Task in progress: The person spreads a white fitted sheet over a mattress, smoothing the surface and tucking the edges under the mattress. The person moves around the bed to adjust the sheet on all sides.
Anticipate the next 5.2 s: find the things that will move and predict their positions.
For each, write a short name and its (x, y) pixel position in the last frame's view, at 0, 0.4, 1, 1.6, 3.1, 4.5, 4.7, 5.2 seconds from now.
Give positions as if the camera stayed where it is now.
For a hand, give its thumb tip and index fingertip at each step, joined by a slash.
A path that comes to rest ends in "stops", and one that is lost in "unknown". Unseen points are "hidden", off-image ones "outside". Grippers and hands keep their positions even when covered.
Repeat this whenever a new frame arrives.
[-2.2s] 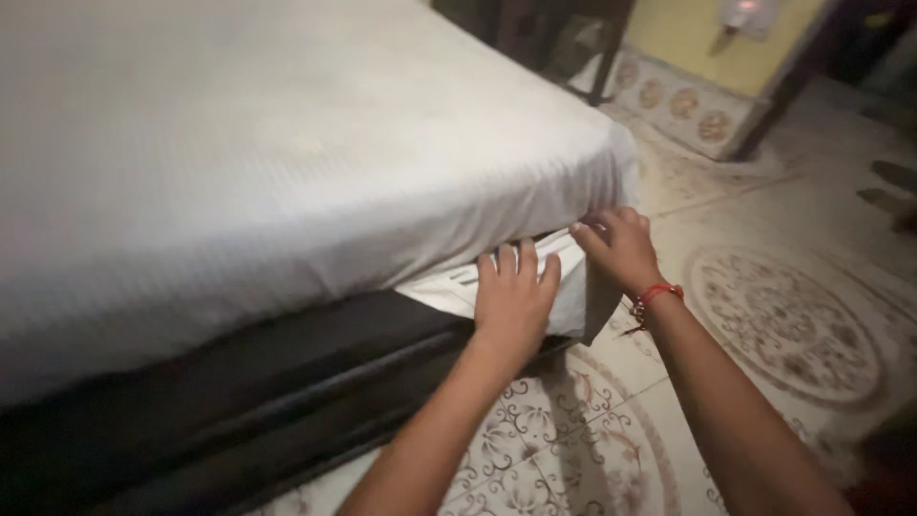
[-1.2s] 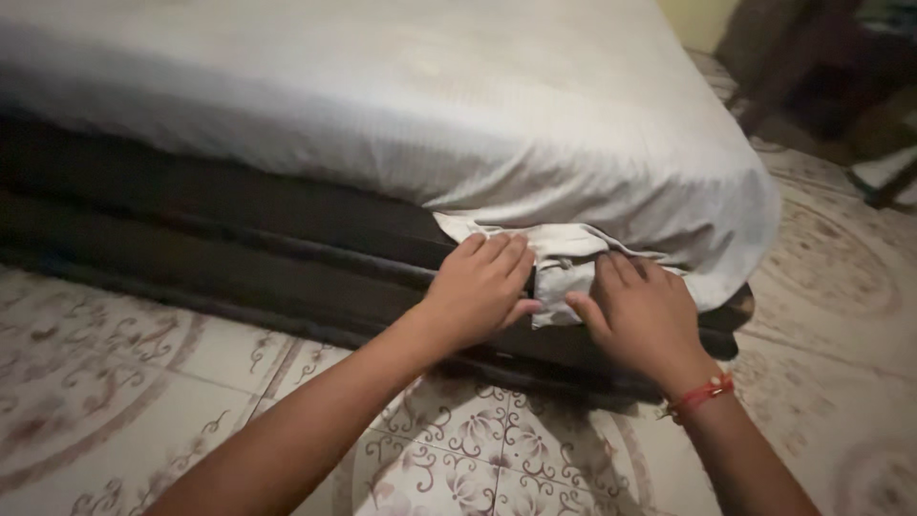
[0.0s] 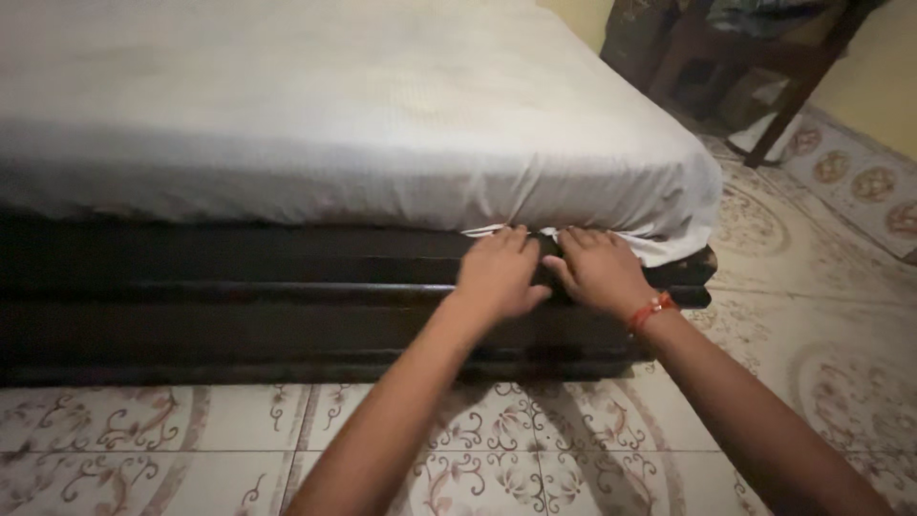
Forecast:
white fitted sheet: (344, 122) (360, 130) (362, 117) (412, 128) (375, 118) (365, 111) (381, 117) (356, 115)
left hand: (544, 288)/(527, 239) (526, 289)/(503, 237) (538, 301)/(537, 241) (578, 304)/(580, 254) (510, 263)/(501, 250) (555, 290)/(556, 241) (565, 295)/(557, 243) (498, 278)/(482, 257)
right hand: (550, 266)/(564, 234) (530, 246)/(571, 250) (543, 283)/(558, 246) (607, 280)/(638, 255) (678, 207)/(681, 214) (629, 234)/(646, 228) (575, 248)/(578, 239) (547, 248)/(582, 244)

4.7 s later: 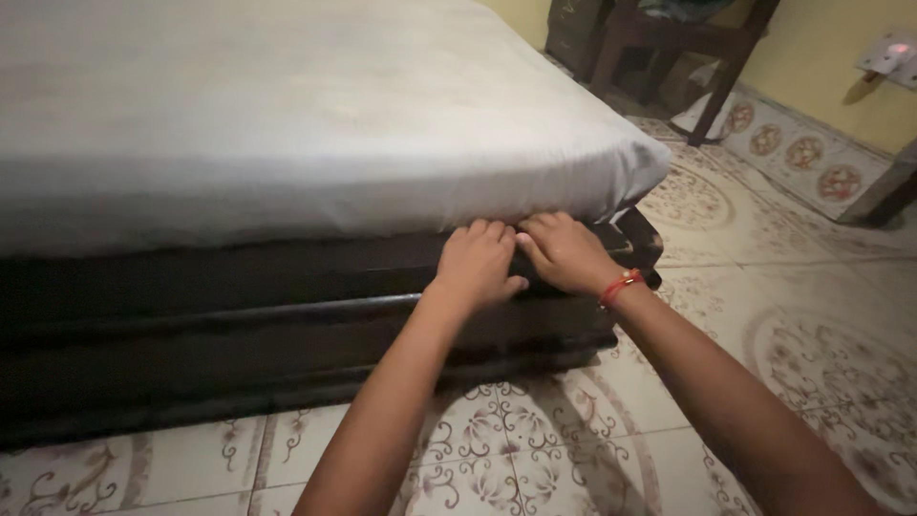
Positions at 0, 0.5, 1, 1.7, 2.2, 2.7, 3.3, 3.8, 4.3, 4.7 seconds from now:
white fitted sheet: (308, 126) (279, 127) (270, 131) (262, 118) (261, 132) (275, 129) (295, 121) (236, 124) (201, 126) (171, 108)
left hand: (519, 290)/(507, 239) (448, 281)/(431, 262) (452, 284)/(432, 246) (458, 300)/(435, 242) (438, 276)/(421, 219) (451, 288)/(446, 229) (490, 285)/(476, 226) (358, 257)/(324, 241) (237, 294)/(193, 245) (216, 262)/(155, 202)
right hand: (524, 243)/(527, 233) (497, 245)/(532, 236) (461, 275)/(479, 238) (456, 281)/(485, 243) (495, 257)/(513, 229) (555, 250)/(573, 216) (548, 230)/(566, 214) (408, 275)/(427, 235) (282, 283)/(308, 229) (244, 275)/(269, 233)

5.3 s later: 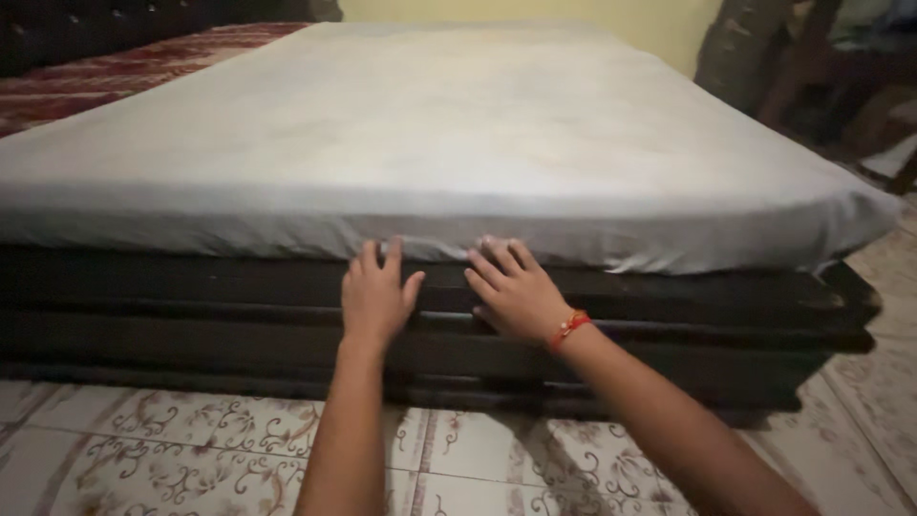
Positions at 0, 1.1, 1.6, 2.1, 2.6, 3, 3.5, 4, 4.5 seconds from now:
white fitted sheet: (437, 151) (444, 155) (460, 149) (459, 144) (464, 148) (510, 145) (468, 145) (427, 148) (390, 132)
left hand: (420, 276)/(396, 240) (623, 317)/(624, 274) (658, 323)/(654, 264) (584, 260)/(570, 248) (599, 273)/(602, 237) (582, 230)/(565, 178) (585, 257)/(603, 208) (463, 266)/(438, 215) (396, 227)/(375, 205)
right hand: (477, 310)/(472, 269) (724, 295)/(738, 274) (728, 295)/(749, 270) (693, 286)/(711, 264) (679, 267)/(699, 231) (617, 265)/(623, 194) (806, 222)/(857, 170) (579, 284)/(576, 256) (432, 262)/(413, 248)

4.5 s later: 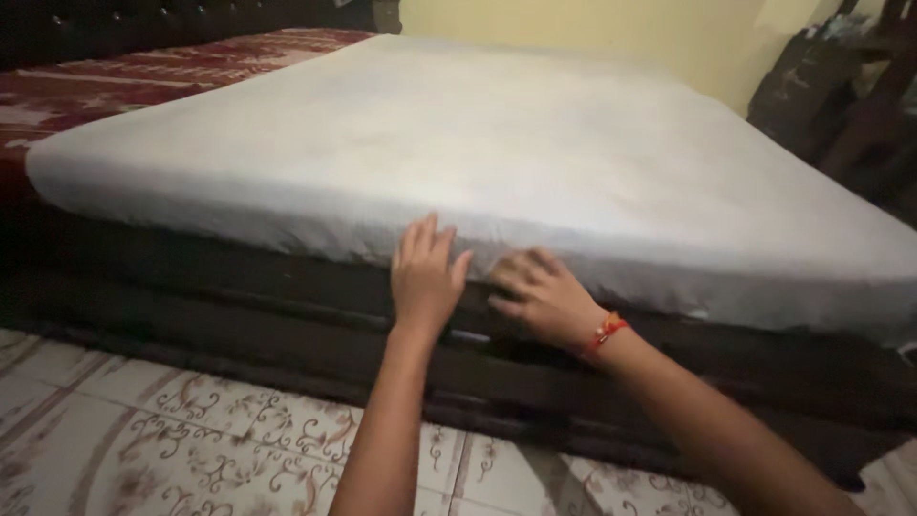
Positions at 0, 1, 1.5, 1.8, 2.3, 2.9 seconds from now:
white fitted sheet: (487, 165) (412, 161) (416, 178) (418, 166) (359, 134) (315, 136)
left hand: (478, 257)/(460, 232) (397, 300)/(377, 257) (347, 278)/(322, 238) (287, 267)/(251, 234) (205, 206)/(155, 196) (145, 184)/(123, 203)
right hand: (510, 295)/(493, 280) (465, 232)/(482, 191) (347, 317)/(368, 270) (286, 291)/(283, 251) (210, 265)/(228, 251) (216, 200)/(244, 164)

